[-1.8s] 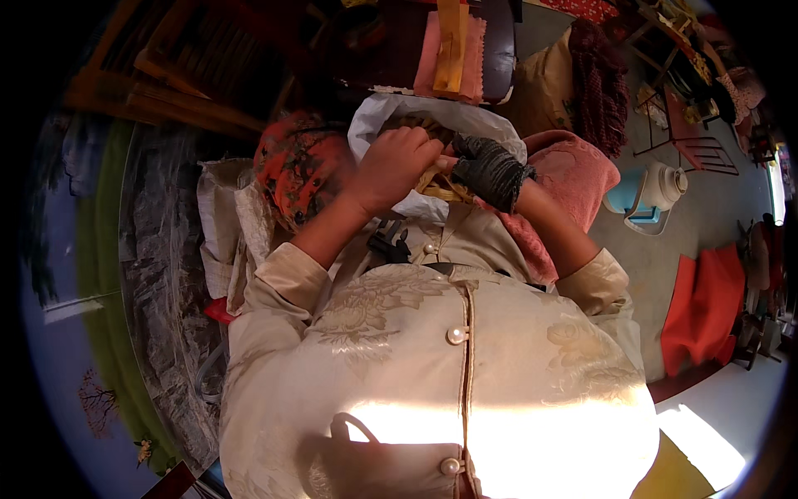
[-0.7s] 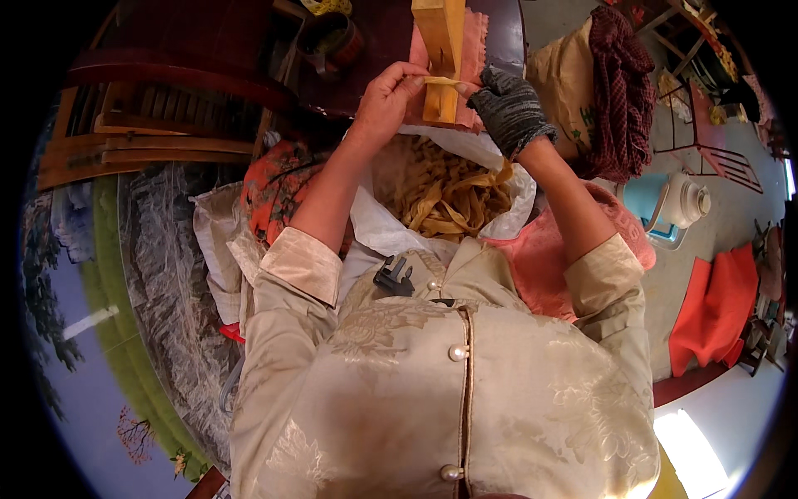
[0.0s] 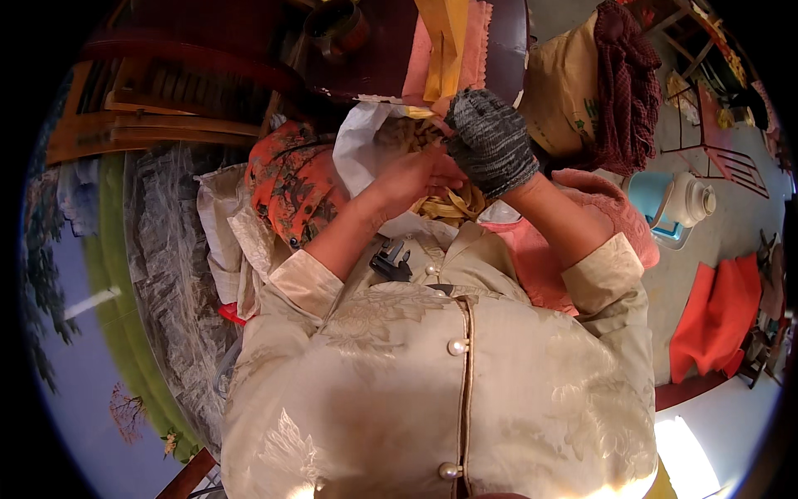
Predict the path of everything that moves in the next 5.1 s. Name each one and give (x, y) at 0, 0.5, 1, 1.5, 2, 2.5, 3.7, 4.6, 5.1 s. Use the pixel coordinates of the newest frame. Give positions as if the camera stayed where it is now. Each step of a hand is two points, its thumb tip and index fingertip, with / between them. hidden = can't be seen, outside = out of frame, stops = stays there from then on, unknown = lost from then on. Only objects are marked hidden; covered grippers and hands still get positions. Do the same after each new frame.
yellow dried strip: (439, 125) (442, 142) (429, 131) (428, 129) (468, 104) (447, 148) (442, 77) (430, 131) (426, 128)
left hand: (442, 150)/(455, 147) (452, 154)/(465, 151) (423, 128)/(430, 116) (426, 119)/(428, 113) (427, 115)/(431, 111) (431, 149)/(441, 130) (423, 70)/(422, 73) (436, 138)/(454, 142) (420, 126)/(436, 110)
right hand: (449, 123)/(447, 111) (445, 130)/(450, 126) (434, 135)/(438, 132) (442, 132)/(439, 135) (517, 59)/(501, 85) (436, 146)/(449, 150) (459, 75)/(469, 72) (436, 127)/(442, 124) (426, 140)/(426, 136)

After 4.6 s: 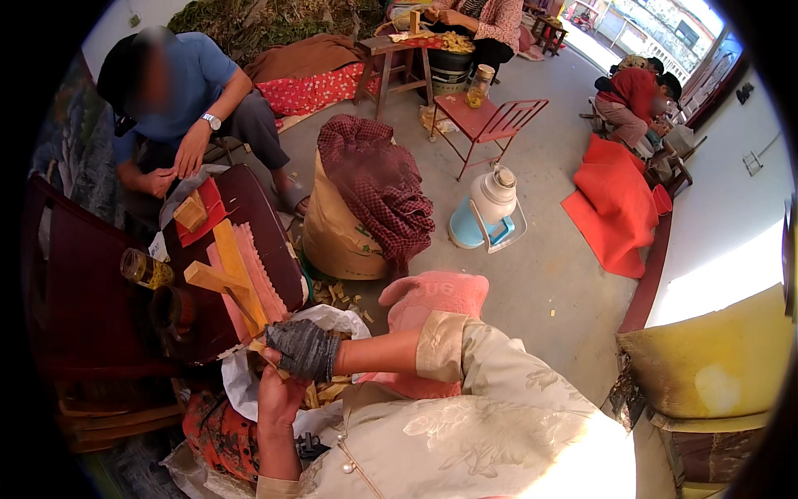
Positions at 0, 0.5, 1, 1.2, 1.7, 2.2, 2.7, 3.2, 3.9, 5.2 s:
yellow dried strip: (269, 356) (260, 361) (256, 361) (251, 364) (272, 344) (276, 358) (265, 386) (251, 320) (254, 321) (272, 383)
left hand: (278, 355)/(291, 349) (255, 363)/(255, 347) (251, 357)/(252, 348) (243, 360)/(248, 353) (262, 359)/(261, 356) (279, 375)/(273, 355) (259, 377)/(255, 374) (237, 328)/(239, 323) (244, 334)/(244, 334) (257, 380)/(252, 360)
right hand: (267, 354)/(272, 346) (264, 370)/(267, 363) (261, 367)/(266, 363) (261, 368)/(265, 367) (257, 305)/(274, 321) (274, 370)/(286, 370) (271, 397)/(280, 385) (258, 310)/(274, 305) (265, 308)/(272, 298) (259, 368)/(275, 386)

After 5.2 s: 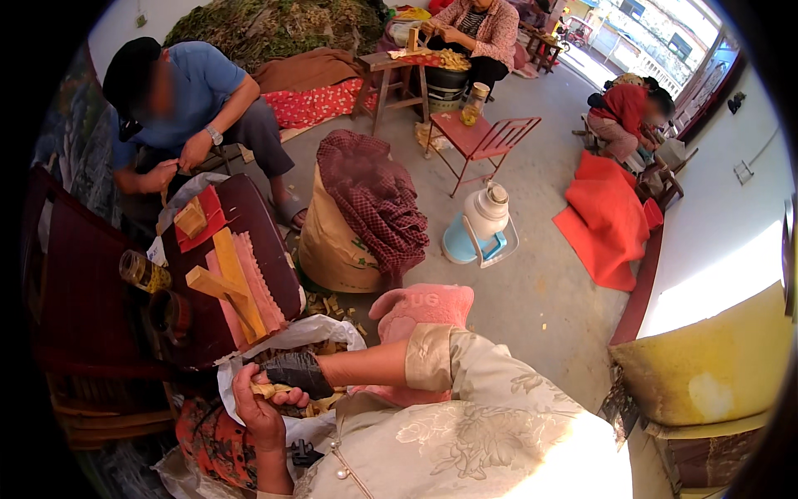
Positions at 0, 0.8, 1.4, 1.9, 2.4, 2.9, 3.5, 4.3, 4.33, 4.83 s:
yellow dried strip: (268, 390) (249, 384) (259, 354) (271, 370) (272, 387) (229, 338) (228, 360) (271, 356) (271, 356) (257, 347)
left hand: (253, 386)/(249, 367) (240, 378)/(242, 371) (243, 368)/(245, 364) (275, 381)/(263, 362) (275, 389)/(265, 393) (230, 368)/(230, 356) (223, 363)/(232, 356) (260, 356)/(255, 344) (260, 356)/(255, 344) (257, 356)/(262, 346)
right hand: (255, 375)/(271, 393) (254, 389)/(257, 388) (260, 308)/(264, 333) (263, 365)/(272, 361) (268, 393)/(269, 383) (255, 355)/(254, 349) (268, 366)/(271, 361) (263, 340)/(263, 335) (263, 341)/(264, 336) (263, 352)/(261, 343)

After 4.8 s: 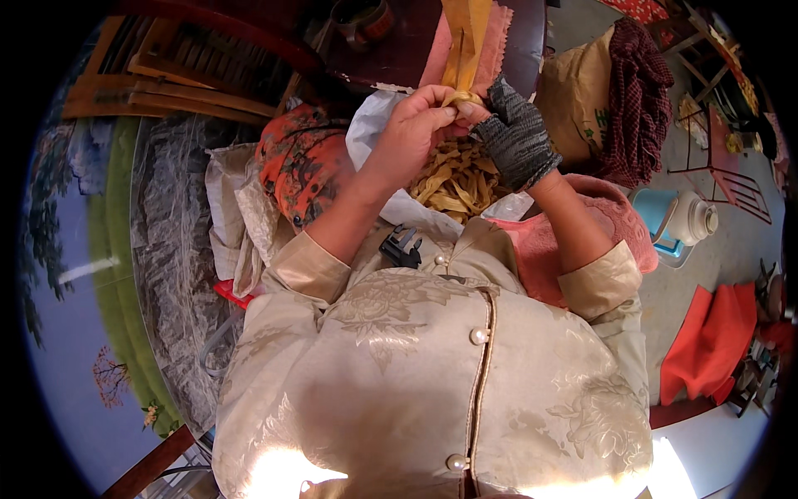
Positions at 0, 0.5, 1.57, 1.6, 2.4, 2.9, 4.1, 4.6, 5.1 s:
yellow dried strip: (460, 99) (447, 107) (440, 113) (443, 120) (428, 121) (457, 66) (430, 96) (431, 120) (435, 106)
short knotted yellow strip piece: hidden hidden hidden hidden hidden hidden (467, 115) (443, 101) (568, 59)
left hand: (452, 106)/(466, 102) (443, 103)/(454, 108) (438, 118)/(431, 102) (437, 123)/(433, 109) (419, 112)/(423, 105) (443, 62)/(448, 64) (446, 92)/(457, 92) (429, 71)/(453, 86) (429, 77)/(451, 84)
right hand: (464, 107)/(466, 99) (461, 107)/(455, 111) (461, 100)/(463, 102) (454, 109)/(457, 108) (434, 148)/(436, 146) (470, 71)/(475, 74) (464, 96)/(448, 118) (447, 109)/(455, 133) (560, 70)/(549, 77)

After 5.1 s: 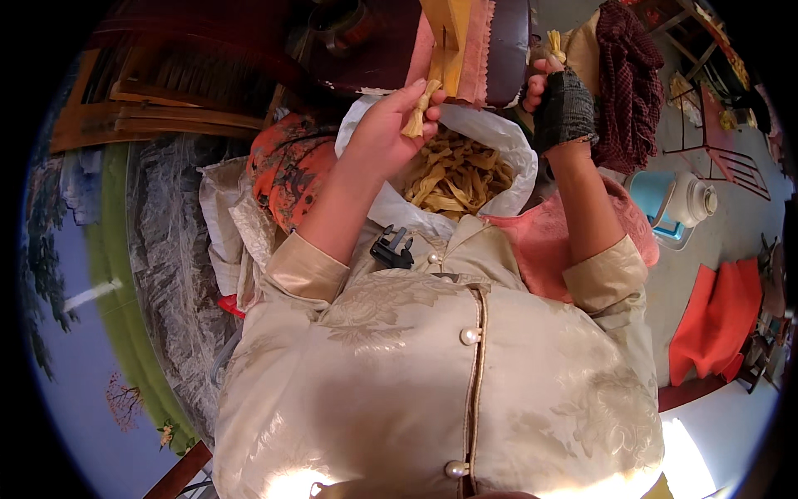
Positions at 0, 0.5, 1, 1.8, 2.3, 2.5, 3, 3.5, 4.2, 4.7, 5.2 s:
yellow dried strip: (420, 109) (444, 125) (456, 128) (430, 216) (423, 216) (427, 219) (426, 217) (416, 151) (419, 163) (420, 167) (495, 59)
short knotted yellow strip piece: (554, 47) (588, 80) hidden hidden hidden hidden hidden hidden hidden hidden hidden
left hand: (412, 80)/(435, 85) (430, 119)/(441, 114) (448, 130)/(462, 134) (426, 219)/(433, 226) (422, 221)/(431, 232) (423, 218)/(431, 230) (425, 212)/(435, 217) (412, 153)/(424, 141) (415, 170)/(421, 156) (416, 173)/(414, 179) (392, 197)/(399, 178)
right hand: (546, 60)/(535, 68) (577, 87)/(564, 84) (549, 81)/(538, 81) (495, 101)/(494, 105) (452, 108)/(452, 105) (447, 119)/(452, 109) (470, 114)/(477, 106) (539, 124)/(549, 109) (416, 165)/(432, 172) (414, 174)/(426, 175) (529, 69)/(538, 105)

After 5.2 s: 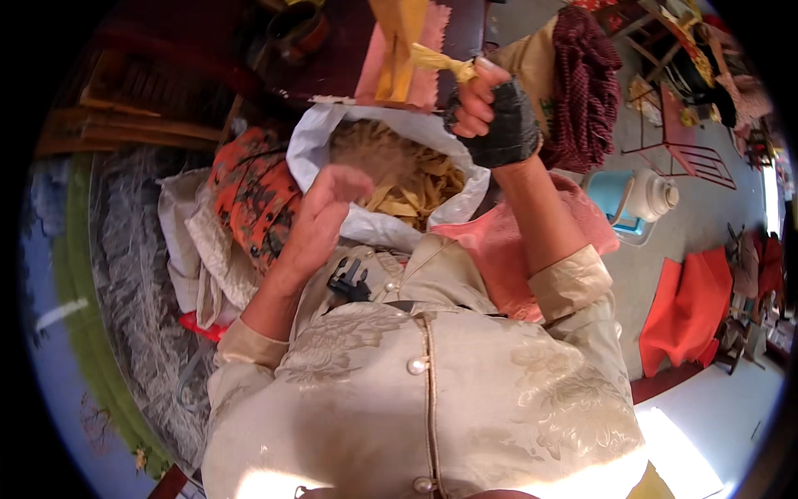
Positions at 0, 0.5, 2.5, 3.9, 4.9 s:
long yellow dried strip: hidden hidden (267, 109) (388, 117) (358, 164)
left hand: (342, 203)/(348, 184) (389, 154)/(390, 134) (72, 130)/(94, 156) (378, 151)/(395, 157) (364, 131)/(377, 132)
right hand: (477, 70)/(485, 105) (396, 128)/(411, 151) (414, 111)/(410, 110) (397, 122)/(387, 127) (369, 176)/(368, 162)

